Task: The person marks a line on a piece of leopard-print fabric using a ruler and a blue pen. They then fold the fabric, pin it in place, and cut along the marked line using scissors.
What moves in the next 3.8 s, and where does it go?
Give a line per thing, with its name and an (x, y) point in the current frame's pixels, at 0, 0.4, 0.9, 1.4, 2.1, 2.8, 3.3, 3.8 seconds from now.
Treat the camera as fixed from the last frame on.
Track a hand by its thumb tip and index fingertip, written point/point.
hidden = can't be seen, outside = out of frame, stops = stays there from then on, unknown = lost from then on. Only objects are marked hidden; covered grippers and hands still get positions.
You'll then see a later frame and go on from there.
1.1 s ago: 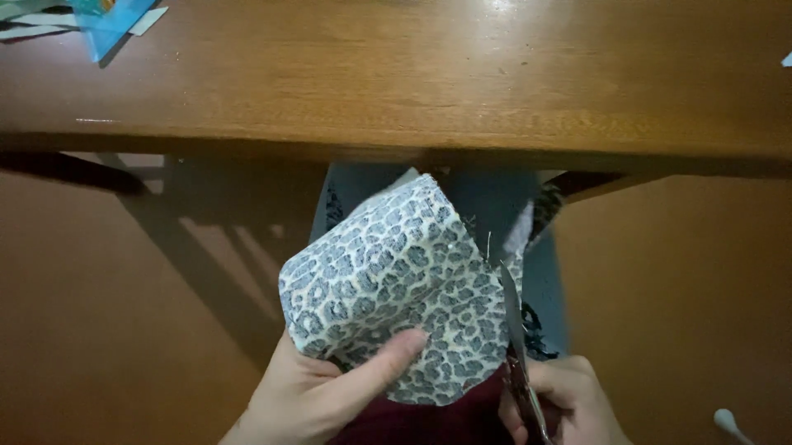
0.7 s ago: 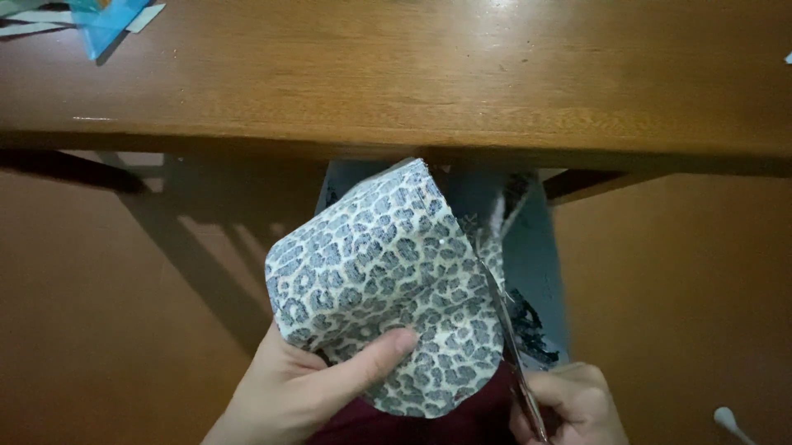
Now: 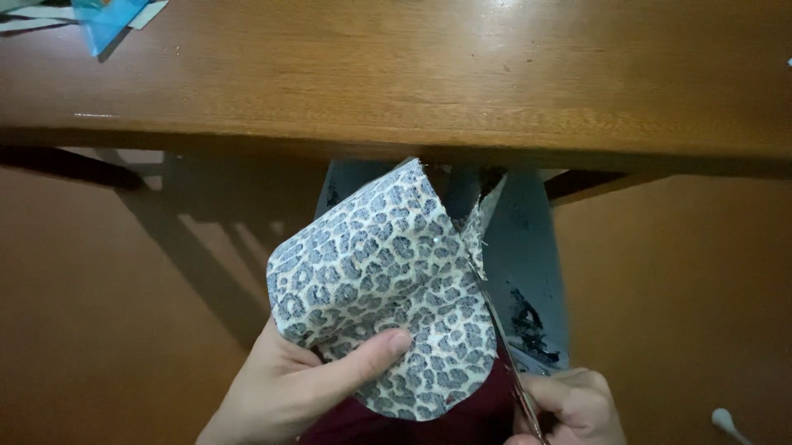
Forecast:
leopard-print fabric: (386, 290) (400, 296) (404, 300) (409, 299) (388, 257) (385, 249) (378, 250) (375, 249)
left hand: (397, 341)/(395, 262) (408, 354)/(404, 270) (411, 362)/(413, 275) (419, 379)/(407, 281) (389, 319)/(348, 243) (396, 333)/(359, 245) (386, 324)/(349, 249) (383, 316)/(341, 243)
right hand: (503, 441)/(510, 422) (493, 432)/(505, 430) (497, 431)/(508, 431) (497, 435)/(508, 426) (509, 444)/(495, 431) (496, 397)/(500, 419) outside/(488, 396) (494, 432)/(481, 399)

